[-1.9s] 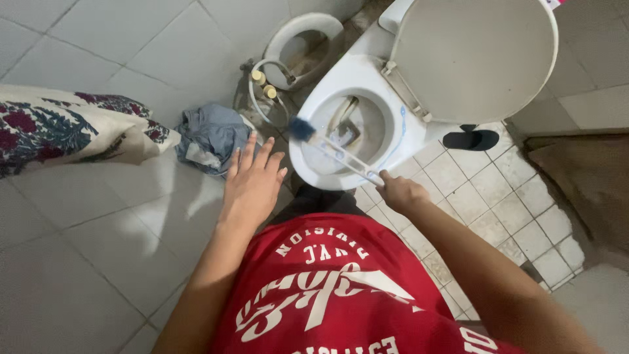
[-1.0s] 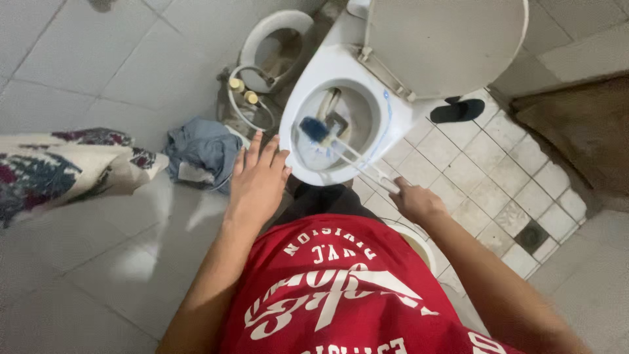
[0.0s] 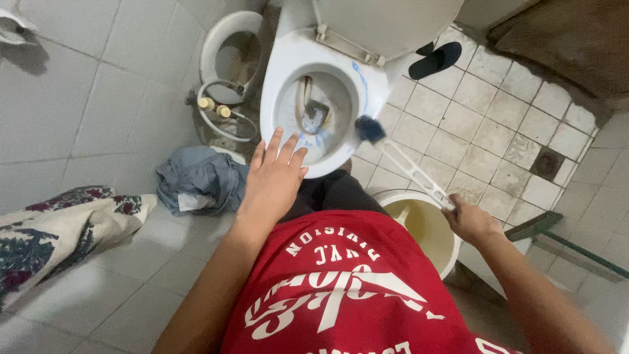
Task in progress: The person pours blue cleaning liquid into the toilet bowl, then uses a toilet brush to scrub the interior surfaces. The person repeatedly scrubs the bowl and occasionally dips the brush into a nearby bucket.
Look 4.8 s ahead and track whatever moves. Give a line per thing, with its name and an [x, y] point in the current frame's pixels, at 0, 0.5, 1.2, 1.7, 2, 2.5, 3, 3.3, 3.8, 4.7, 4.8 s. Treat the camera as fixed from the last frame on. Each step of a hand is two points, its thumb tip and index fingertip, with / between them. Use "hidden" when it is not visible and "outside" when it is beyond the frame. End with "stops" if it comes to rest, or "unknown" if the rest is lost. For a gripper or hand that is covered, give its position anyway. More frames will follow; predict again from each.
white toilet brush with blue bristles and grip: [419, 175] [417, 151] [428, 138] [423, 136] [418, 133] [421, 135] [388, 96] [379, 98] [404, 113] [351, 98] [348, 95]
left hand: [305, 170]/[303, 150] [317, 168]/[315, 146] [328, 161]/[324, 140] [329, 167]/[324, 146] [327, 163]/[321, 144] [311, 152]/[307, 133] [292, 147]/[286, 127] [290, 147]/[282, 127] [287, 146]/[282, 127] [265, 138]/[259, 116] [260, 134]/[255, 112]
right hand: [443, 208]/[451, 194] [437, 185]/[446, 175] [450, 172]/[456, 163] [447, 172]/[453, 161] [443, 167]/[449, 156] [450, 167]/[455, 157] [417, 123]/[420, 112] [409, 127]/[412, 112] [433, 142]/[438, 129] [379, 131]/[386, 116] [371, 131]/[379, 119]

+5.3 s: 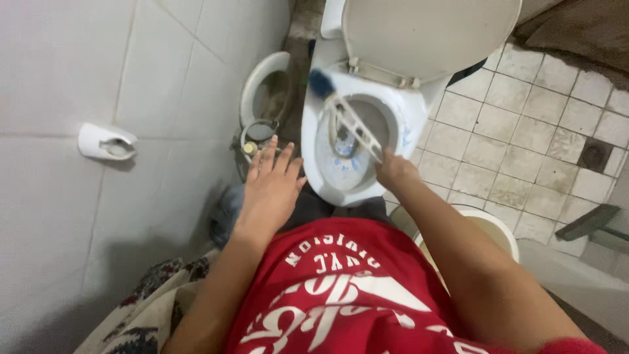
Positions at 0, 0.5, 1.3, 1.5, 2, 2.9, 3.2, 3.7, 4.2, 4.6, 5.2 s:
white toilet brush with blue bristles and grip: [358, 130] [375, 121] [339, 140] [346, 146] [395, 179] [447, 192] [443, 218] [443, 213] [428, 230] [420, 233] [386, 215]
left hand: [305, 180]/[301, 157] [299, 177]/[296, 156] [298, 176]/[296, 153] [304, 174]/[302, 151] [317, 184]/[317, 162] [335, 192]/[335, 170] [341, 196]/[339, 175] [341, 203]/[338, 181] [340, 207]/[340, 183] [335, 213]/[334, 189] [327, 214]/[323, 192]
right hand: [378, 161]/[386, 148] [385, 156]/[396, 145] [343, 169]/[356, 170] [357, 181]/[369, 173] [399, 202]/[412, 197] [466, 230]/[473, 225] [475, 258]/[483, 243] [468, 255]/[478, 240] [456, 269]/[465, 256] [451, 268]/[460, 255] [419, 244]/[421, 228]

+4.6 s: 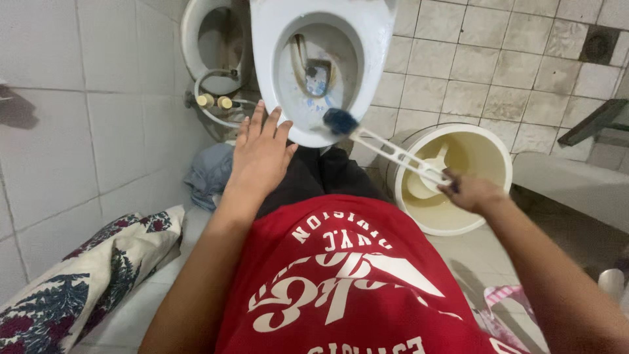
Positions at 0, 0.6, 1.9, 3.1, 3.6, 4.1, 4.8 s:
white toilet brush with blue bristles and grip: [401, 157] [360, 145] [340, 129] [345, 152] [388, 121] [374, 137] [394, 106]
left hand: [293, 148]/[287, 122] [285, 152]/[276, 128] [281, 153]/[270, 129] [284, 155]/[275, 131] [289, 153]/[280, 130] [296, 153]/[287, 130] [297, 159]/[287, 136]
right hand: [437, 186]/[446, 171] [398, 167]/[399, 151] [375, 153]/[382, 141] [366, 180]/[364, 158] [428, 147]/[415, 127] [405, 156]/[394, 137] [429, 126]/[419, 112]

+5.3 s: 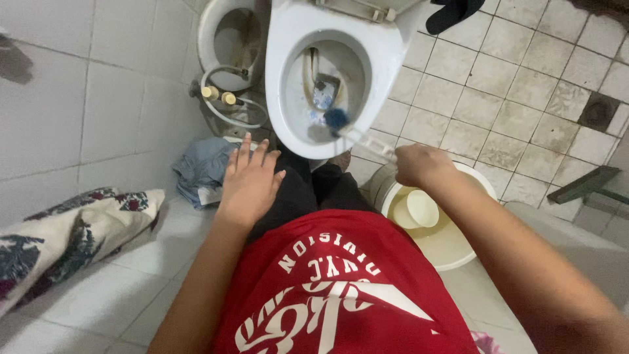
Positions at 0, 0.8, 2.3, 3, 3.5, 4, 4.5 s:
white toilet brush with blue bristles and grip: [376, 147] [334, 173] [290, 122] [263, 135] [280, 134] [289, 100] [324, 79]
left hand: [282, 173]/[274, 151] [250, 132]/[248, 110] [239, 130]/[240, 113] [243, 114]/[243, 95] [249, 107]/[251, 88] stops
right hand: [404, 171]/[403, 164] [353, 197]/[353, 193] [297, 148]/[297, 143] [275, 166]/[265, 170] [284, 164]/[274, 171] [296, 125]/[280, 124] [341, 106]/[318, 99]

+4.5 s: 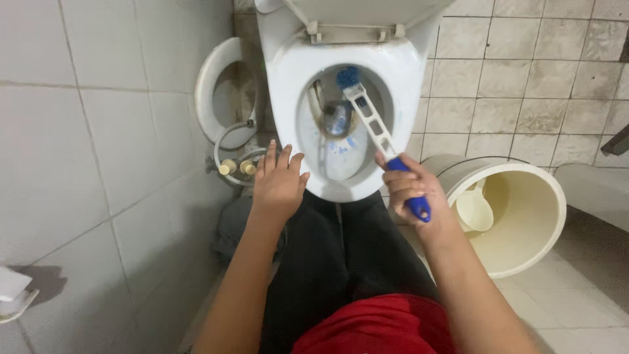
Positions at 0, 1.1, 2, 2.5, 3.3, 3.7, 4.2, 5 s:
white toilet brush with blue bristles and grip: [377, 131] [386, 212] [445, 115] [403, 97] [376, 174] [360, 167] [352, 159] [340, 153]
left hand: [306, 172]/[299, 152] [311, 181]/[304, 161] [316, 184]/[310, 163] [316, 172]/[309, 152] [302, 151]/[299, 129] [303, 149]/[298, 125] [295, 150]/[297, 128] [292, 153]/[294, 128]
right hand: [403, 154]/[378, 155] [411, 243]/[423, 239] [486, 121]/[481, 108] [433, 111]/[426, 100] [400, 210]/[403, 187] [383, 199]/[388, 182] [373, 192]/[381, 189] [356, 191]/[361, 176]

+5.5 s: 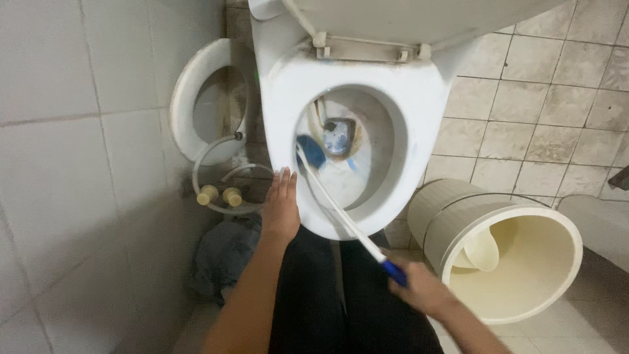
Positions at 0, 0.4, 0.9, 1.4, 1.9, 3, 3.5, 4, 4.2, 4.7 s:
white toilet brush with blue bristles and grip: [351, 225] [370, 223] [358, 187] [349, 187] [403, 225] [433, 187] [433, 178] [392, 229] [420, 199] [415, 228]
right hand: [393, 284]/[384, 251] [410, 273]/[405, 257] [366, 208]/[369, 200] [347, 193]/[354, 190] [388, 230]/[386, 216] [448, 196]/[433, 184] [433, 191]/[423, 171] [388, 236]/[380, 219] [411, 206]/[405, 187] [403, 233]/[392, 213]

